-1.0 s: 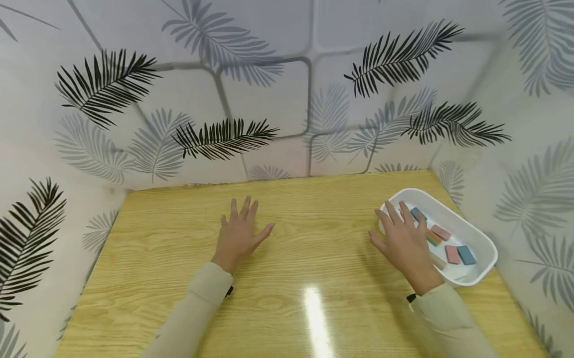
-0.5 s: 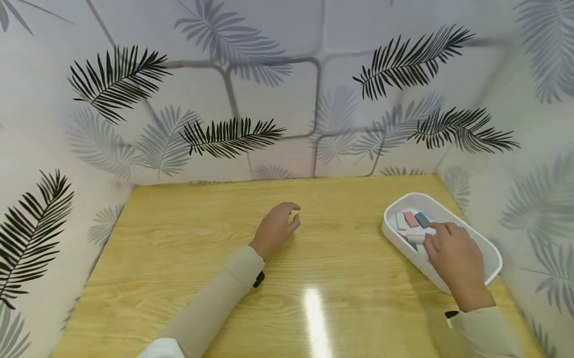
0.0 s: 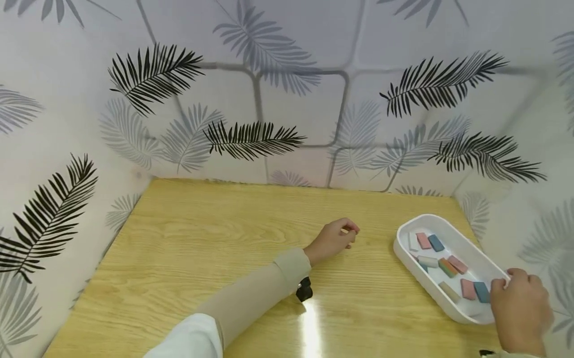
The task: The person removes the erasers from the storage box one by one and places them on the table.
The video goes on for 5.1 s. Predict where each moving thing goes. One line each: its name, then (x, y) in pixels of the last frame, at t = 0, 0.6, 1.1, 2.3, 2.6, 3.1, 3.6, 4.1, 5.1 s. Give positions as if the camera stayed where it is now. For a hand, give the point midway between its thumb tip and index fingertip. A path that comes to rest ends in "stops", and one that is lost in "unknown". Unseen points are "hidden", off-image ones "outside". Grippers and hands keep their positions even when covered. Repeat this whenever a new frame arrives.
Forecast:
white plastic storage box: (453, 268) (453, 270) (451, 270) (439, 260) (429, 255) (414, 250) (393, 246) (370, 242) (335, 239)
left hand: (354, 228) (383, 230) (390, 229) (378, 232) (370, 232) (357, 231) (339, 231) (319, 233) (289, 239)
right hand: (491, 270) (499, 294) unknown

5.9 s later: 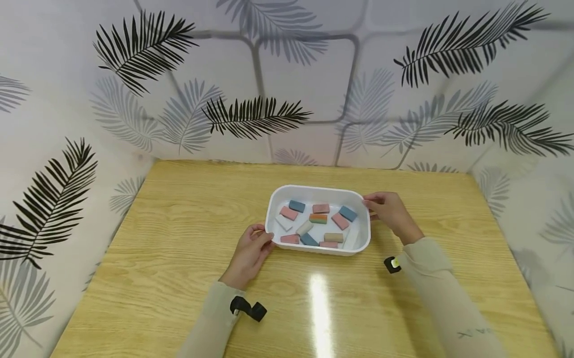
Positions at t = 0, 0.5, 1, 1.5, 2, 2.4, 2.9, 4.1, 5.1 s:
pink eraser: (340, 221) (340, 221) (340, 221) (340, 221) (340, 221) (340, 221) (331, 217) (328, 216) (375, 228)
left hand: (273, 226) (267, 227) (267, 227) (254, 212) (264, 200) stops
right hand: (359, 199) (352, 198) (353, 197) (358, 203) (348, 210) (330, 217) (330, 214) (331, 213) (371, 222)

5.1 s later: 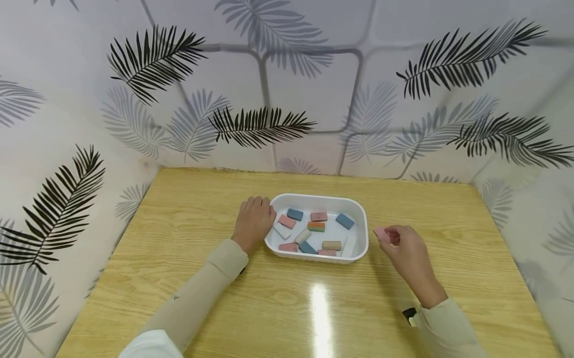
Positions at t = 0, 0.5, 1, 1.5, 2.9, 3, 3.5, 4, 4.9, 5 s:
pink eraser: (383, 236) (406, 255) (424, 273) (426, 277) hidden hidden hidden (425, 278) stops
right hand: (375, 230) (398, 247) (414, 265) (416, 270) (392, 244) (385, 239) (352, 226) (338, 223) stops

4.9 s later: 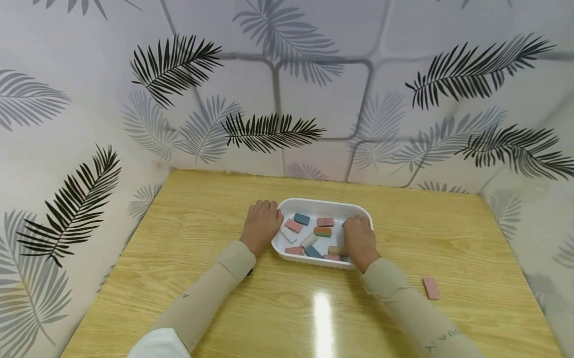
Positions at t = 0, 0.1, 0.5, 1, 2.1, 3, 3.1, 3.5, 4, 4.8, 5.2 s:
blue eraser: (343, 226) (344, 226) (343, 225) (354, 221) (424, 282) hidden hidden hidden hidden hidden hidden
right hand: (345, 226) (345, 226) (343, 227) (353, 224) (417, 277) (405, 264) (396, 253) (357, 244) (342, 245) (338, 244) (344, 237)

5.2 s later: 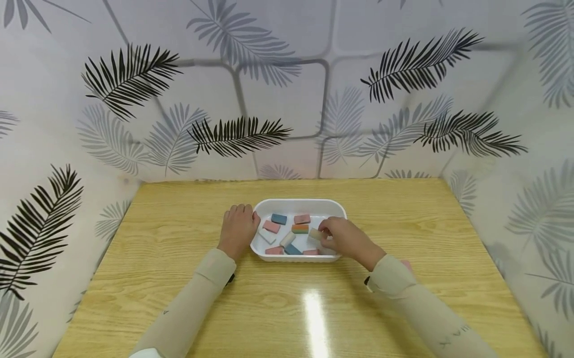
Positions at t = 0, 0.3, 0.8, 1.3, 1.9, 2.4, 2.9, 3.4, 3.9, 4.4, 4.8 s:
tan eraser: (317, 235) (331, 223) (362, 220) (382, 245) (386, 267) (385, 268) stops
right hand: (320, 231) (332, 222) (362, 221) (379, 243) (383, 263) (383, 269) (366, 246) (330, 236) (312, 231) (302, 222) (304, 225)

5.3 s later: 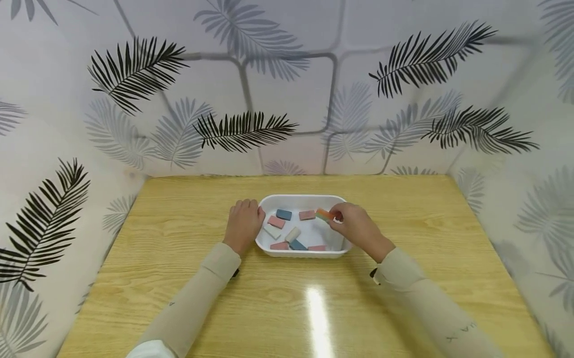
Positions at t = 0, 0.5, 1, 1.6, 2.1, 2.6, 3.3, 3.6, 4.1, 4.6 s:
orange and green eraser: (325, 216) (371, 220) (411, 247) (422, 263) stops
right hand: (328, 217) (368, 222) (407, 246) (415, 263) (416, 264) (376, 231) (320, 229) (307, 227) (295, 226) (301, 227)

